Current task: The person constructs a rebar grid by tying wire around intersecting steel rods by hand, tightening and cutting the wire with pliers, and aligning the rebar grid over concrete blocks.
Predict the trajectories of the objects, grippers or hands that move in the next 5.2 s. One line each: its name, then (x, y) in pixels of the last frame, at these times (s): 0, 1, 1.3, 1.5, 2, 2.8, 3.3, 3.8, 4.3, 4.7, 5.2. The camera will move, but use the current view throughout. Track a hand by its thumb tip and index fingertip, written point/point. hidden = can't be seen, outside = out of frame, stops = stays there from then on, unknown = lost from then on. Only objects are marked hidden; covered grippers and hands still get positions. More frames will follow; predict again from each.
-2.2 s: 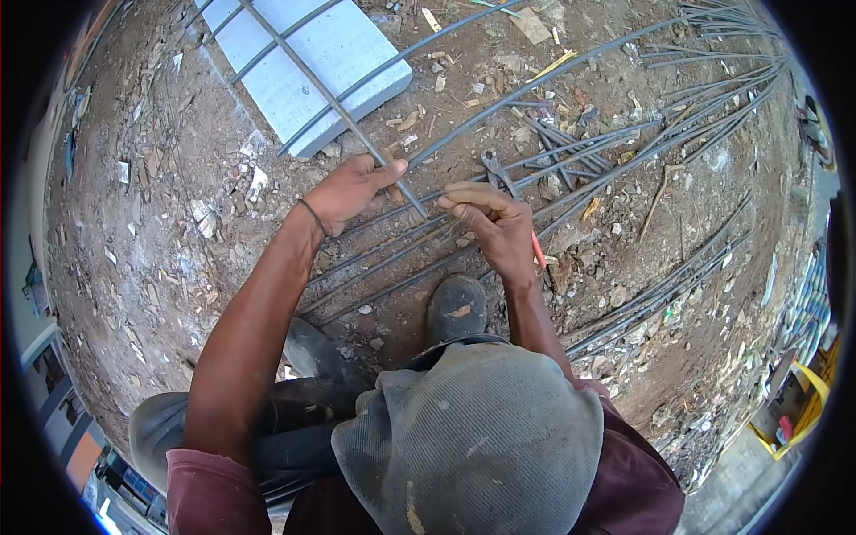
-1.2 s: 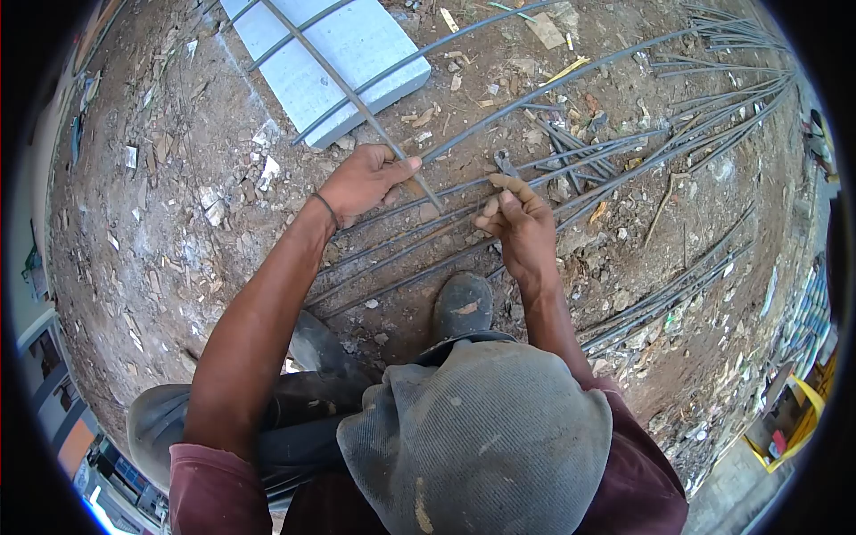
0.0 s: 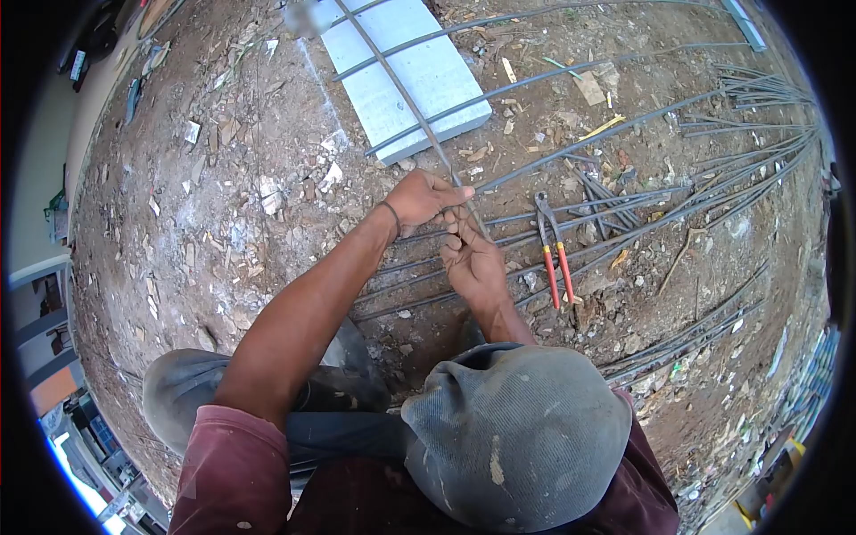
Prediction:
thin tie wire: (455, 218) (463, 203) (466, 199) (468, 196) (467, 215) (464, 212) (467, 209) (474, 204) stops
left hand: (474, 190)/(456, 207) (470, 191)/(461, 205) (459, 195)/(460, 201) (469, 191)/(461, 203) (468, 193)/(465, 200) (462, 208)/(455, 200) (460, 207)/(450, 198) (475, 173)/(454, 202) (473, 181)/(460, 196) stops
right hand: (464, 214)/(456, 205) (467, 180)/(474, 169) (461, 179)/(464, 179) (479, 191)/(479, 189) (477, 184)/(479, 186) (476, 190)/(479, 194) (482, 196)/(488, 202) (486, 201)/(488, 207) (486, 202)/(490, 200) (491, 203)/(493, 202) (474, 197)/(472, 193)

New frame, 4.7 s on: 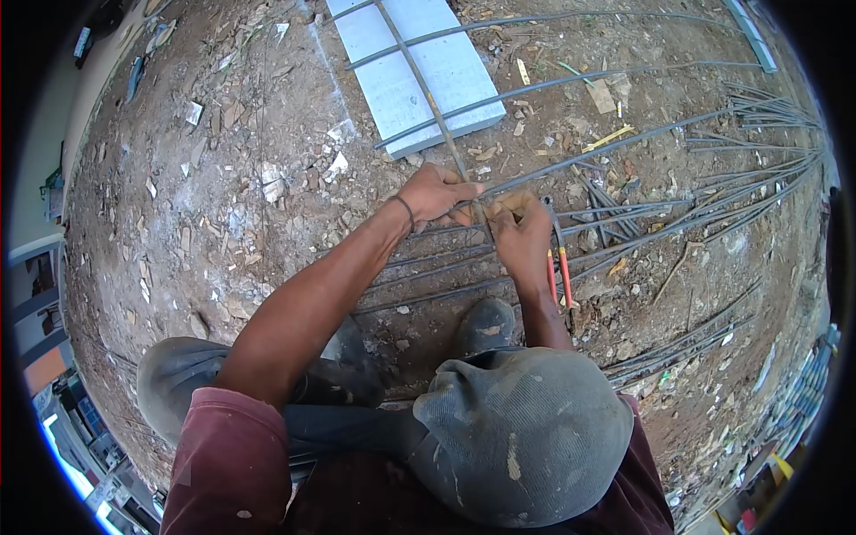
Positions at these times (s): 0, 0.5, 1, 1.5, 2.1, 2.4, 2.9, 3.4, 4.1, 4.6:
long grey rebar rod: (633, 136) (637, 139) (637, 138) (635, 139) (636, 140) (643, 141) (651, 140) (655, 147) (651, 146) (645, 140)
right hand: (500, 206)/(502, 204) (482, 197)/(480, 193) (492, 190)/(489, 175) (495, 193)/(494, 189) (503, 273)/(489, 282) (497, 190)/(481, 177) (493, 190)/(473, 182) (500, 182)/(488, 172) (484, 183)/(487, 179) (489, 184)/(480, 179)

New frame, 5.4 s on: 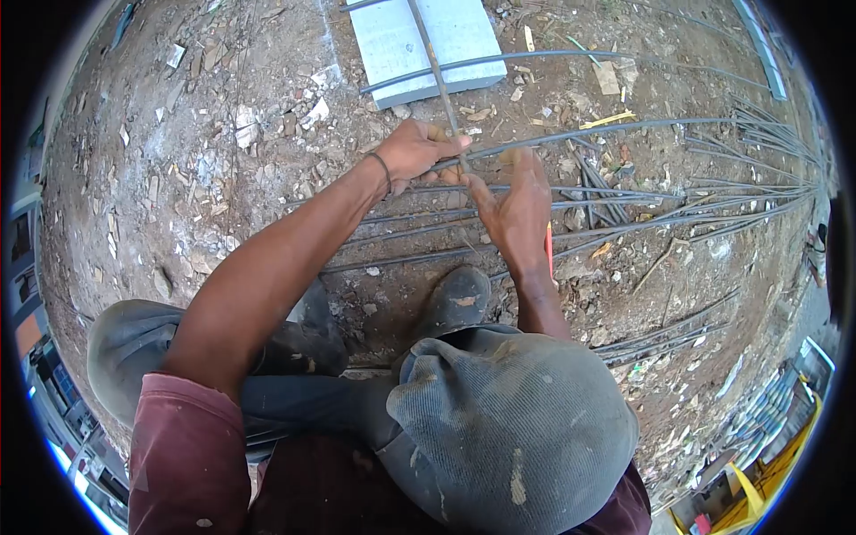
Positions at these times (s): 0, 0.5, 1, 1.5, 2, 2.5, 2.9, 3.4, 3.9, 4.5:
short brownish rebar rod: (425, 37) (411, 8) outside outside outside outside stops
long grey rebar rod: (631, 126) (627, 124) (629, 124) (629, 122) (626, 123) (633, 129) (640, 123) (646, 122) stops
thin tie wire: (465, 166) (463, 168) (463, 164) (458, 160) (457, 164) (462, 179) (464, 164) (467, 159) (463, 161) (464, 148)
left hand: (468, 139)/(453, 156) (463, 144)/(454, 156) (456, 180)/(454, 159) (453, 164)/(449, 151) (447, 170)/(449, 157) (457, 174)/(454, 168) (460, 133)/(454, 154) (478, 132)/(457, 154) (471, 147)/(460, 165) (462, 128)/(463, 147)
right hand: (482, 171)/(505, 156) (471, 156)/(473, 159) (470, 152)/(475, 156) (473, 172)/(471, 162) (468, 154)/(463, 145) (486, 195)/(481, 189) (485, 183)/(471, 158) (504, 173)/(495, 159) (466, 142)/(465, 140) (483, 130)/(472, 116)

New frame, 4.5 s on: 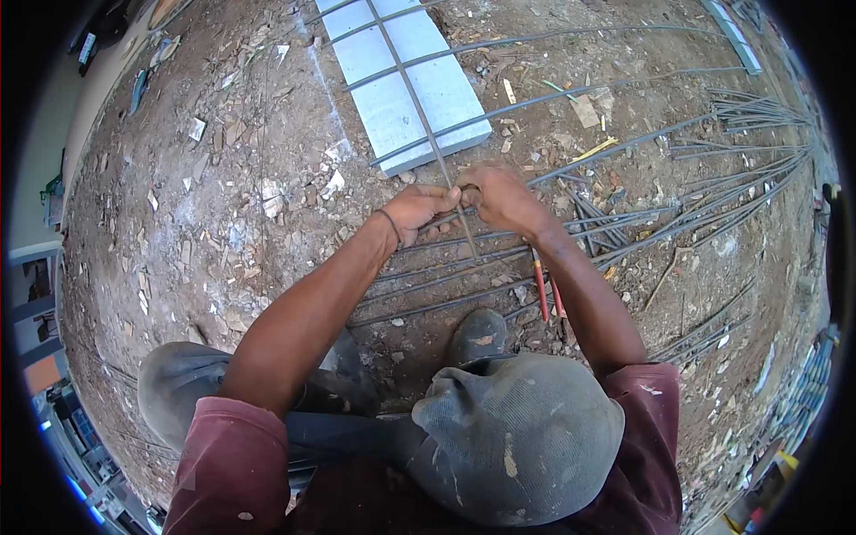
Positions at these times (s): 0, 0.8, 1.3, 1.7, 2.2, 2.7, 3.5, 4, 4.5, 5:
red-handled pliers: (546, 270) (546, 270) (546, 270) (546, 270) (546, 270) (546, 270) (546, 270) (539, 253) (599, 224) (535, 214)
left hand: (458, 187)/(462, 203) (464, 192)/(463, 207) (466, 193)/(465, 206) (461, 193)/(461, 209) (463, 193)/(460, 210) (458, 199)/(454, 213) (468, 193)/(464, 213) (465, 194)/(461, 212) (420, 220)/(431, 242) (508, 237)/(506, 223)
right hand: (475, 186)/(465, 175) (456, 291)/(456, 296) (489, 170)/(466, 175) (488, 189)/(473, 165) (460, 237)/(454, 225) (462, 230)/(458, 216) (574, 223)/(583, 220) (534, 288)/(559, 278) (589, 240)/(586, 250) (553, 211)/(537, 197)

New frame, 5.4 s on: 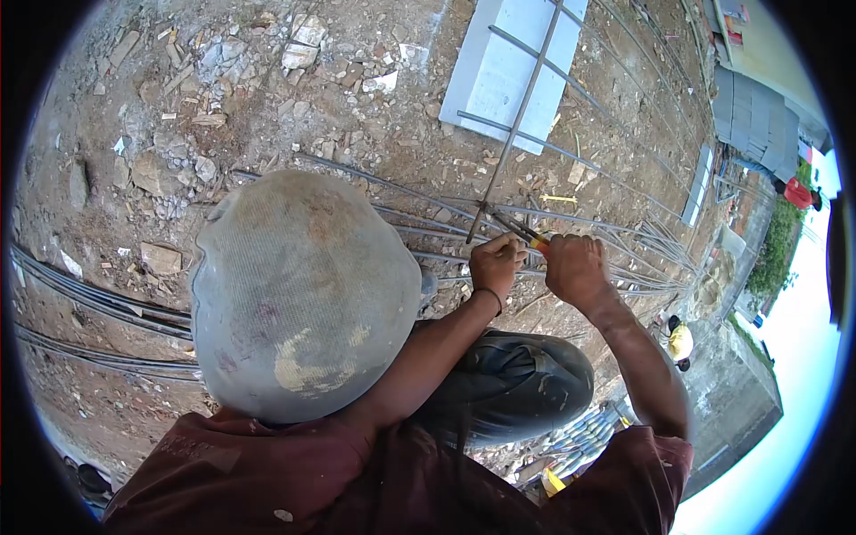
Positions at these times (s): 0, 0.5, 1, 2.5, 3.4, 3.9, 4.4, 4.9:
red-handled pliers: (531, 238) (525, 252) (542, 238) (534, 239) (536, 246) (584, 264) (566, 311) (575, 321)
left hand: (513, 239)/(519, 233) (513, 210)/(515, 205) (510, 195)/(519, 209) (519, 194)/(530, 215) (526, 220)/(538, 229) (577, 265)/(564, 268) (538, 216)/(531, 217) (589, 233)/(572, 252)
right hand: (548, 251)/(557, 244) (525, 275)/(529, 287) (551, 258)/(559, 241) (561, 260)/(565, 249) (546, 278)/(557, 272) (562, 286)/(551, 280) (531, 326)/(522, 299) (565, 289)/(555, 282)

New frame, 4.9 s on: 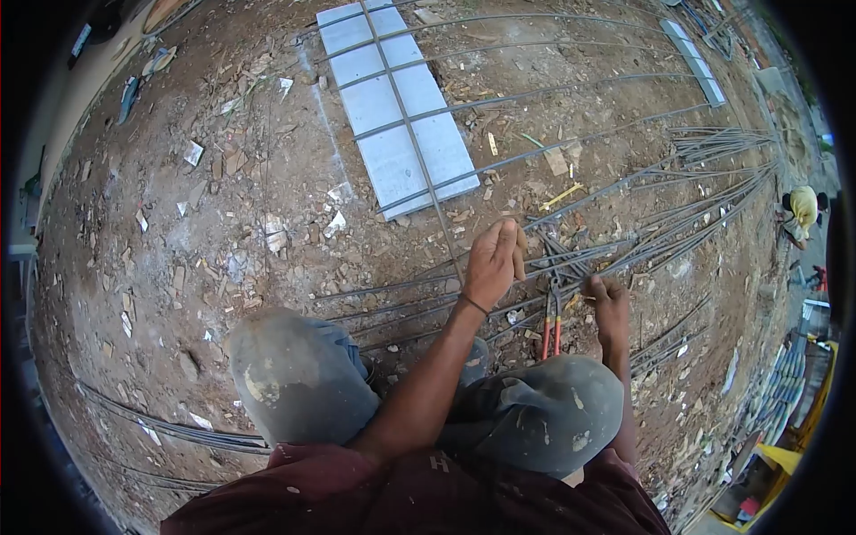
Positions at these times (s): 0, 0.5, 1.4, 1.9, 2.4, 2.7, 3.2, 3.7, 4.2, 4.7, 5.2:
short brownish rebar rod: (407, 120) (407, 120) (407, 120) (407, 120) (407, 120) (407, 120) (390, 128) stops
left hand: (510, 218)/(523, 245) (510, 227)/(493, 220) (393, 111)/(380, 104) (396, 110)/(385, 95) (376, 184)/(364, 177) (396, 214)/(377, 205) (396, 215)/(382, 197) (393, 199)/(387, 194) (397, 171)/(388, 196) (398, 183)/(406, 185) (397, 186)/(395, 184)
right hand: (593, 276)/(584, 276) (551, 201)/(539, 207) (537, 300)/(526, 301) (522, 297)/(509, 298) (468, 220)/(456, 226) (460, 223)/(450, 229) (440, 252)/(437, 258) (438, 244)/(435, 253) (431, 241)/(427, 245) (423, 206)/(424, 208) (432, 209)/(429, 213)

